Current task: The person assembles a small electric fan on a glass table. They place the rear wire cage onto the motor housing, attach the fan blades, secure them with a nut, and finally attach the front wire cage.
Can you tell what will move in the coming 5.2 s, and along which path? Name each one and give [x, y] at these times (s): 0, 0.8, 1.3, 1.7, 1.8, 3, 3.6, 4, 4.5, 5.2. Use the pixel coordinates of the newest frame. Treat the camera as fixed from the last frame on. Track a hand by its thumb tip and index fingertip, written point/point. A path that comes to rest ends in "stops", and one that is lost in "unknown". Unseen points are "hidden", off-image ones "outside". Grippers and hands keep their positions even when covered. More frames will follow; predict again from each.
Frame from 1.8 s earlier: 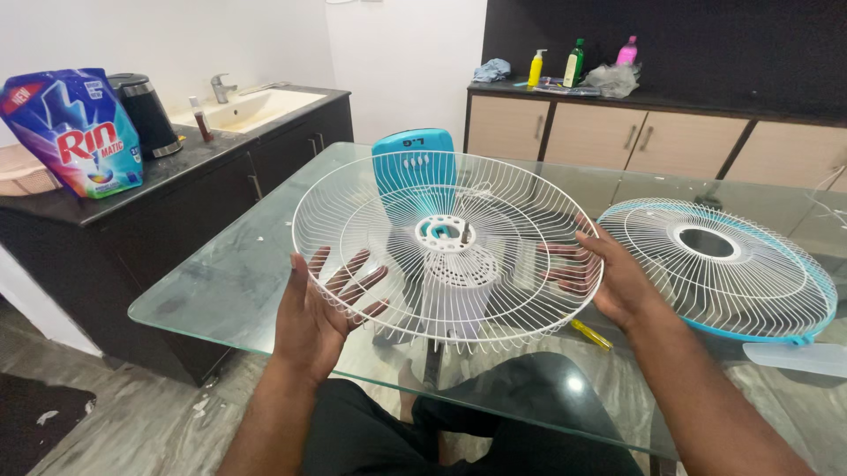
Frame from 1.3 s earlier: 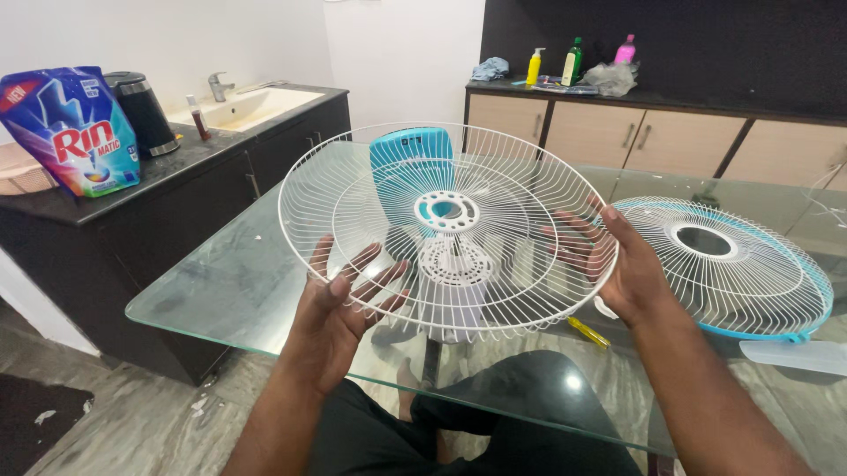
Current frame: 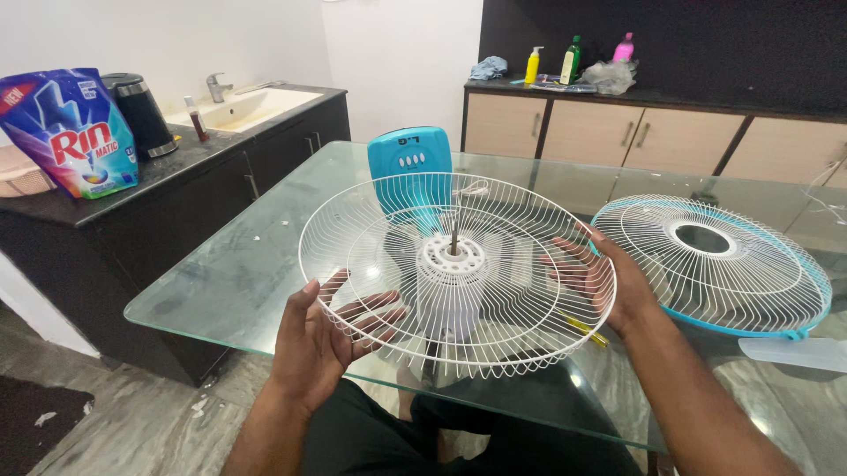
white plastic lock nut: hidden hidden hidden hidden hidden hidden [612, 278] [537, 201] [449, 243] [456, 254]
left hand: [310, 281]/[346, 274] [296, 270]/[347, 269] [299, 271]/[347, 271] [298, 272]/[347, 274] [298, 271]/[347, 272] [315, 252]/[308, 224] [380, 254]/[380, 220] [421, 297]/[431, 254] [427, 293]/[427, 246] [427, 295]/[435, 250]
right hand: [596, 232]/[572, 223] [596, 256]/[587, 235] [595, 262]/[587, 242] [601, 254]/[580, 239] [609, 250]/[582, 238] [593, 303]/[600, 298] [599, 279]/[601, 266] [538, 213]/[531, 186] [452, 250]/[436, 235] [460, 262]/[442, 226]

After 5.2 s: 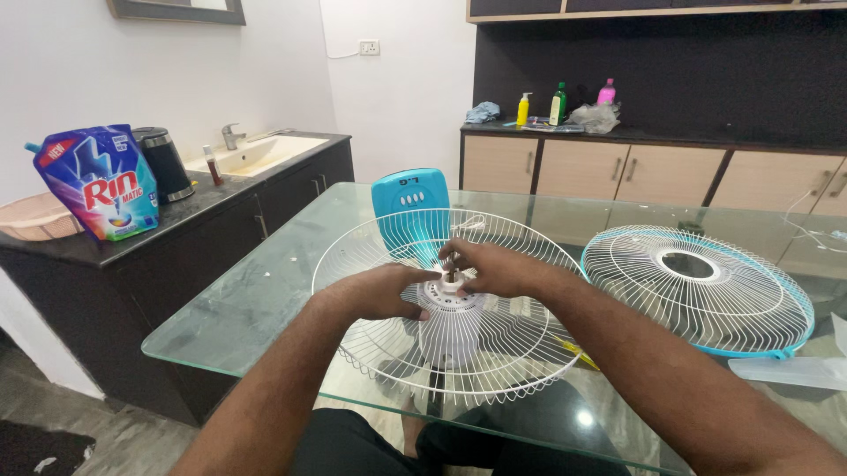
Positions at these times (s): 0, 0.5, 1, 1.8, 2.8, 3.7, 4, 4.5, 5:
left hand: [427, 321]/[434, 278] [429, 323]/[439, 275] [426, 325]/[436, 276] [428, 328]/[443, 283] [429, 329]/[443, 285] [430, 329]/[432, 275] [433, 333]/[437, 285] [438, 338]/[440, 295] [437, 335]/[442, 291]
right hand: [457, 289]/[440, 256] [454, 293]/[454, 268] [460, 286]/[454, 272] [465, 270]/[452, 260] [464, 289]/[466, 288] [462, 290]/[453, 272] [465, 283]/[460, 268] [457, 266]/[464, 275] [457, 266]/[462, 273]

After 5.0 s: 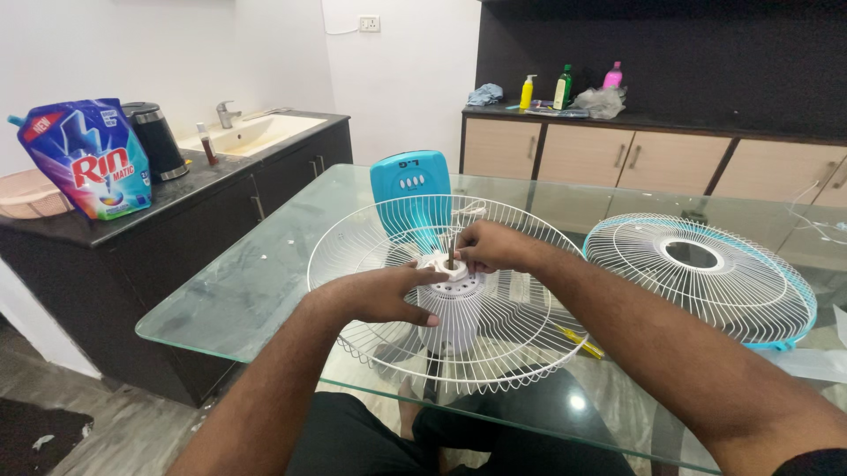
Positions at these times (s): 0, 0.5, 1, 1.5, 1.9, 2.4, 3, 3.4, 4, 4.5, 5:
right hand: [457, 253]/[462, 261] [456, 253]/[464, 262] [461, 258]/[466, 264] [463, 255]/[454, 245] [463, 261]/[463, 260] [469, 262]/[453, 255] [462, 264]/[469, 268] [458, 265]/[467, 265] [456, 277]/[452, 261] [445, 280]/[455, 260] [455, 284]/[465, 263]

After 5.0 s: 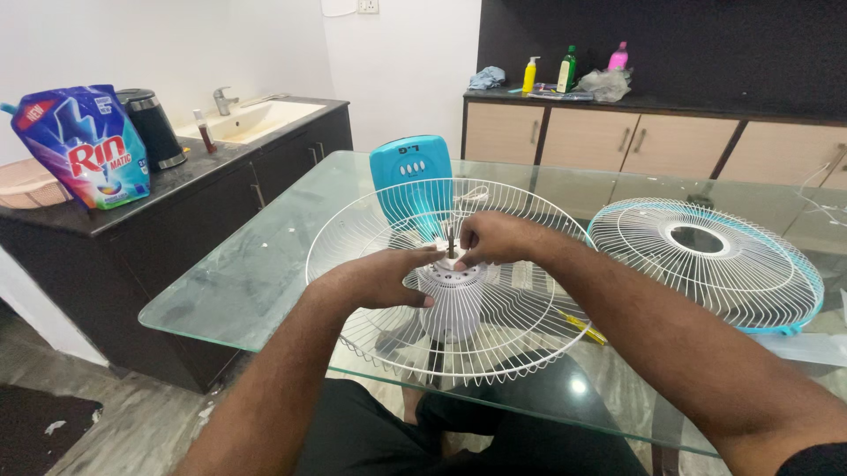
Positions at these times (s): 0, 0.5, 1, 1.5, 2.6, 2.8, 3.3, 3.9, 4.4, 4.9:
right hand: [456, 269]/[467, 248] [455, 266]/[462, 242] [458, 263]/[442, 239] [444, 270]/[469, 250] [458, 269]/[454, 239] [457, 270]/[458, 242] [464, 271]/[457, 245] [452, 269]/[471, 254] [457, 270]/[465, 245] [461, 274]/[458, 241]

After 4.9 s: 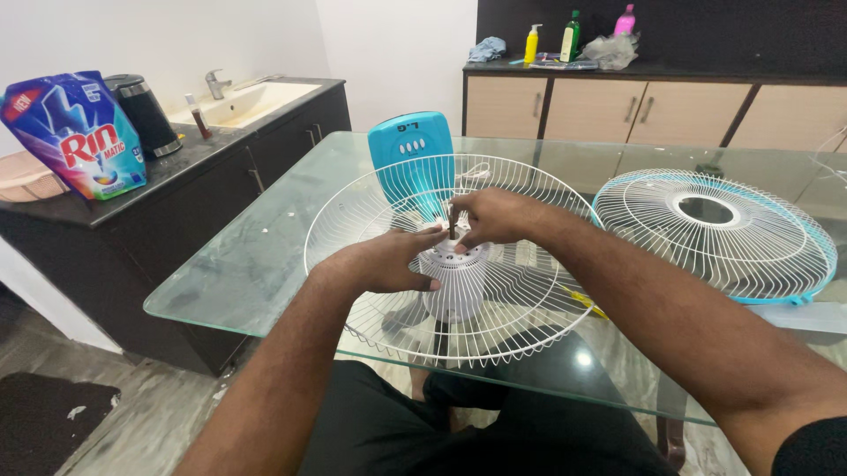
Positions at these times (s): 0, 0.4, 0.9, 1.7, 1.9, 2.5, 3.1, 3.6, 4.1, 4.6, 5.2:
right hand: [460, 253]/[457, 219] [448, 257]/[467, 232] [454, 253]/[475, 237] [460, 253]/[451, 229] [461, 253]/[472, 234] [451, 252]/[457, 221] [457, 247]/[436, 213] [456, 249]/[438, 219] [441, 255]/[459, 226] [461, 254]/[459, 230] [446, 241]/[463, 236]

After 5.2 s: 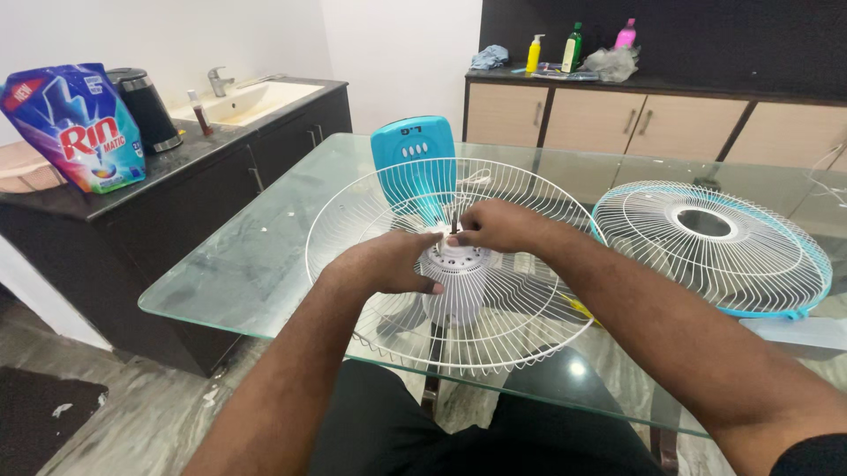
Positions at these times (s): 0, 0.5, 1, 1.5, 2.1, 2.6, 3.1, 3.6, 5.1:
right hand: [451, 244]/[468, 239] [461, 247]/[449, 225] [457, 256]/[461, 232] [448, 266]/[477, 239] [458, 251]/[451, 231] [458, 253]/[451, 230] [455, 255]/[448, 213] [451, 259]/[457, 237] [468, 255]/[459, 228]

